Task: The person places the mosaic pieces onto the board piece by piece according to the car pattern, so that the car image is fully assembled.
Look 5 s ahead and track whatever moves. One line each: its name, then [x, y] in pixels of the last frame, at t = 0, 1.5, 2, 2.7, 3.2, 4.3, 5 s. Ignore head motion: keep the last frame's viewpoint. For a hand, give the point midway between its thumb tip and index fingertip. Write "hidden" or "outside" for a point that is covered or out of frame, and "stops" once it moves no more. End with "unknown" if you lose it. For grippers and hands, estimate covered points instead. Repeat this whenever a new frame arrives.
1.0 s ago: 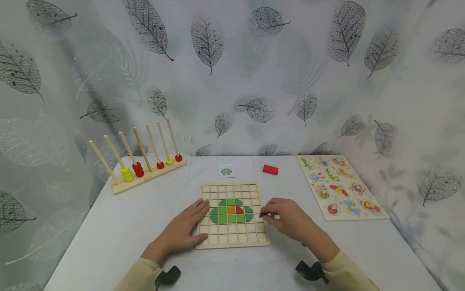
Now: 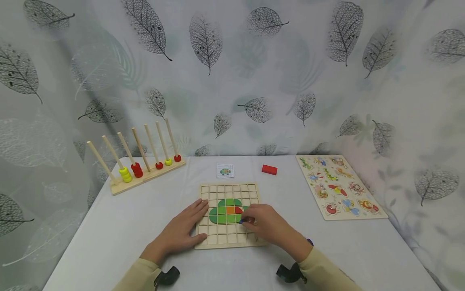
blue semicircle mosaic piece: [281, 228] [281, 228] [281, 228] [281, 228] [281, 226] [280, 227] [272, 219]
right hand: [243, 225] [245, 227] [265, 216] [281, 219] [283, 228] [282, 231] [274, 223]

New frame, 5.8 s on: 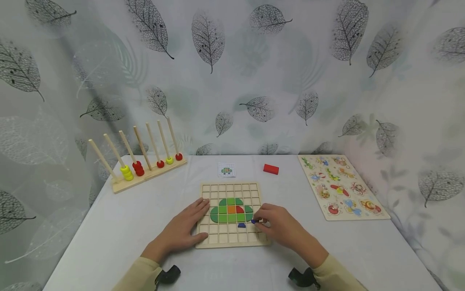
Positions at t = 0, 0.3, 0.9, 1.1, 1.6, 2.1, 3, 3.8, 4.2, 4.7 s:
blue semicircle mosaic piece: [254, 221] [248, 224] [243, 229] stops
right hand: [256, 226] [249, 229] [245, 233] [245, 233] [244, 232] [243, 233] [254, 225] [278, 220] [290, 222] [298, 232]

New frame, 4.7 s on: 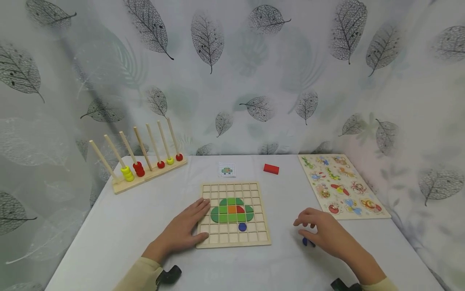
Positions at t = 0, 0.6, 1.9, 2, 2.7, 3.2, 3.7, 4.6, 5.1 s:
blue semicircle mosaic piece: [305, 241] [305, 239] [300, 234] [300, 234] [296, 229] [286, 221] [273, 217] [249, 214] [240, 213]
right hand: [298, 231] [302, 244] [303, 237] [302, 237] [298, 233] [288, 225] [274, 221] [250, 219] [241, 218]

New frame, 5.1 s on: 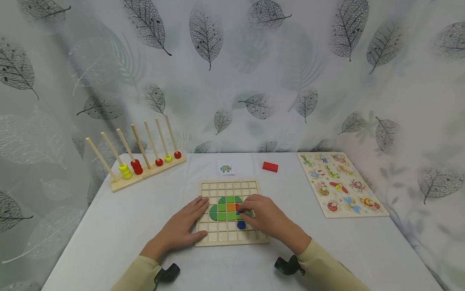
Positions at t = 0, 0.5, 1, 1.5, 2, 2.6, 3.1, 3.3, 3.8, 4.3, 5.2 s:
blue semicircle mosaic piece: [239, 212] [230, 215] [224, 219] [221, 223] stops
right hand: [240, 216] [231, 219] [225, 222] [223, 226] [224, 224] [244, 210] [263, 208] [270, 208] [290, 210] [300, 220] [312, 244]

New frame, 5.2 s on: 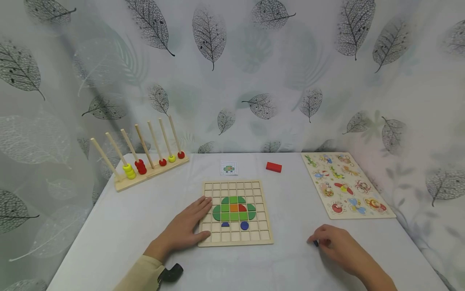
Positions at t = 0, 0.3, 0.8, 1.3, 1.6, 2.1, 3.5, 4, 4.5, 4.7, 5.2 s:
blue semicircle mosaic piece: [316, 242] [316, 242] [313, 240] [312, 240] [312, 241] [312, 240] [284, 220] [272, 218] [244, 219] [237, 221] [229, 224]
right hand: [316, 246] [316, 246] [314, 244] [314, 245] [314, 245] [314, 244] [285, 224] [273, 223] [245, 224] [237, 225] [231, 227]

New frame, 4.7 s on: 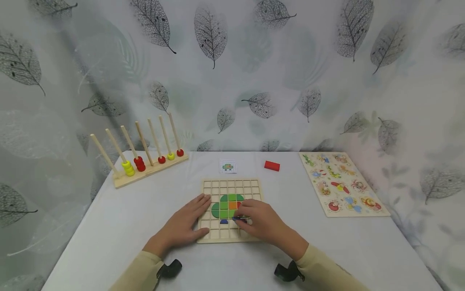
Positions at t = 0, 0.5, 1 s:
blue semicircle mosaic piece: [236, 218] [229, 221] [223, 225]
right hand: [236, 222] [230, 224] [225, 227]

